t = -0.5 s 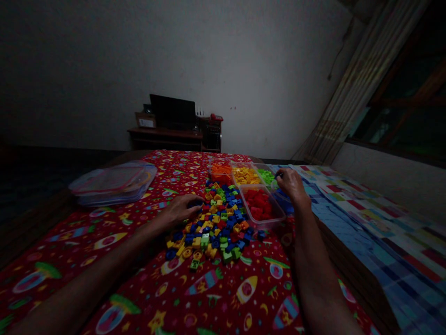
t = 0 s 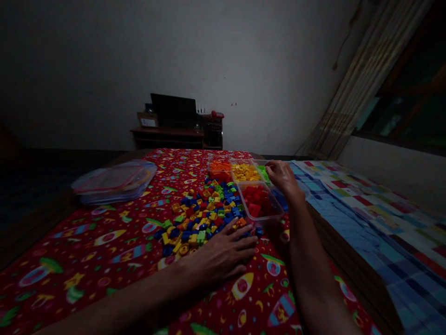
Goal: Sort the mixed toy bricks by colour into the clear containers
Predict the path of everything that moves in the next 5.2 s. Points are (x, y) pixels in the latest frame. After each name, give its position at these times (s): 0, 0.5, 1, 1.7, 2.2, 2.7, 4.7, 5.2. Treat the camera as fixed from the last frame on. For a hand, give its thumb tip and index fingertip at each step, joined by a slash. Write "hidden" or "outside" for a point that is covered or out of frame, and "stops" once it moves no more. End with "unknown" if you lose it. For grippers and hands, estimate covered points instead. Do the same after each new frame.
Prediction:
pile of mixed toy bricks: (203, 220) (209, 209) (200, 220) (207, 224) (195, 225) (193, 228) (205, 221) (204, 218)
left hand: (248, 269)/(257, 258) (219, 216)/(221, 212) (265, 251)/(265, 249) (214, 207)/(219, 199) (193, 198)/(192, 195) (186, 206)/(189, 206) (212, 212)/(215, 213) (212, 224)/(210, 216)
right hand: (268, 168)/(263, 168) (260, 168)/(255, 168) (259, 168)/(254, 169) (247, 179)/(241, 178) (217, 206)/(209, 204) (213, 204)/(207, 204) (274, 170)/(271, 166) (263, 170)/(259, 168)

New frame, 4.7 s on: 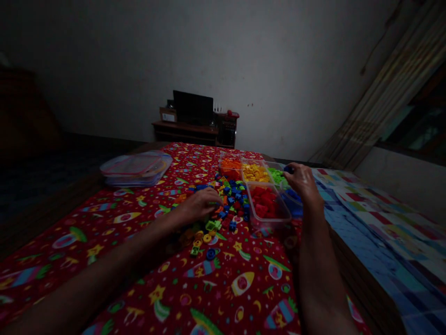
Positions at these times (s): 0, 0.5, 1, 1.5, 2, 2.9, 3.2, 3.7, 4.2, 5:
pile of mixed toy bricks: (213, 214) (211, 212) (207, 219) (204, 217) stops
orange brick: hidden hidden hidden hidden hidden (214, 183) (243, 182) hidden hidden hidden
left hand: (220, 206)/(222, 208) (218, 218)/(217, 210) (214, 216)/(211, 211) (211, 200)/(210, 200) (209, 196)/(212, 196) (209, 189)/(211, 188) (200, 185)/(203, 186) (191, 184)/(195, 185) (185, 183)/(187, 190) (192, 190)/(197, 186)
right hand: (285, 173)/(283, 169) (275, 171)/(270, 169) (227, 204)/(223, 204) (224, 202)/(221, 204) (228, 208)/(220, 208) (227, 196)/(221, 196) (241, 186)/(239, 183) (240, 157)/(237, 160) (229, 194)/(229, 200) (226, 212)/(227, 215)

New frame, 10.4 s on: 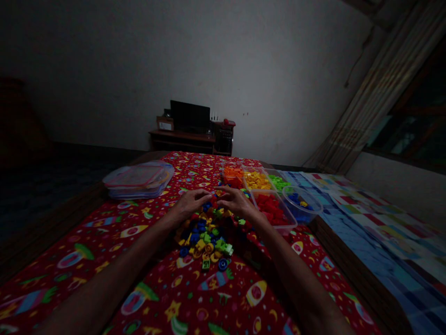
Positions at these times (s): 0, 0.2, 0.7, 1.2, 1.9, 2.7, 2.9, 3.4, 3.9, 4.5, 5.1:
red brick: hidden hidden hidden hidden hidden (215, 200) (223, 193) hidden hidden hidden hidden
orange brick: hidden hidden hidden hidden hidden hidden hidden hidden (188, 203) (219, 208) (235, 165)
left hand: (214, 196)/(212, 200) (217, 195)/(214, 204) (198, 194)/(195, 200) (188, 212)/(194, 207) (190, 210)/(192, 206) (214, 204)/(215, 191) (207, 201)/(208, 197) (181, 217)/(189, 209) (187, 206)/(189, 207) (220, 210)/(222, 202) (204, 195)/(204, 194)
right hand: (217, 203)/(212, 192) (218, 204)/(211, 196) (266, 191)/(264, 191) (236, 201)/(232, 205) (217, 217)/(208, 213) (214, 213)/(208, 204) (224, 202)/(221, 198) (267, 192)/(266, 189) (232, 222)/(231, 224) (223, 212)/(223, 208) (235, 167)/(233, 165)

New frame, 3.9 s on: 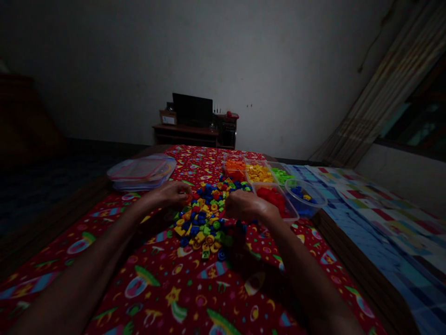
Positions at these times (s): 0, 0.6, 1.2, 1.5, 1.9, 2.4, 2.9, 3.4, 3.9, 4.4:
orange brick: (190, 195) (219, 200) (236, 158) hidden hidden hidden hidden hidden hidden hidden
left hand: (188, 198)/(190, 200) (219, 203)/(222, 195) (204, 188)/(205, 187) (192, 188)/(194, 188) (200, 191)/(202, 187) (200, 190)/(202, 188) (200, 191)/(204, 188) (203, 191)/(206, 188) (205, 195)/(208, 193) (215, 202)/(217, 201)
right hand: (232, 214)/(231, 216) (223, 205)/(223, 200) (236, 160)/(234, 158) (226, 165)/(226, 166) (200, 200)/(207, 194) (217, 187)/(226, 189) (203, 209)/(200, 197) (232, 198)/(223, 194) (227, 195)/(219, 194) (216, 204)/(212, 201)

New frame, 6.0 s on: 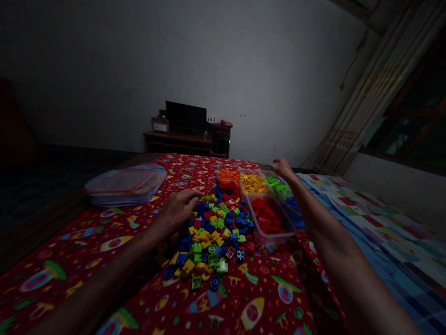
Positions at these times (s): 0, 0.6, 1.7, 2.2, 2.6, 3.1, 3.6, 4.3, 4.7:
green brick: hidden (218, 194) (278, 172) hidden hidden hidden hidden hidden hidden
bunch of green bricks: hidden hidden hidden hidden hidden (220, 203) (218, 206) (256, 189) hidden
left hand: (198, 200)/(203, 198) (212, 229)/(219, 226) (206, 211)/(208, 214) (207, 194)/(205, 195) (213, 201)/(211, 202) (215, 200)/(214, 194) (216, 202)/(214, 196) (203, 194)/(205, 194) (195, 193)/(197, 194)

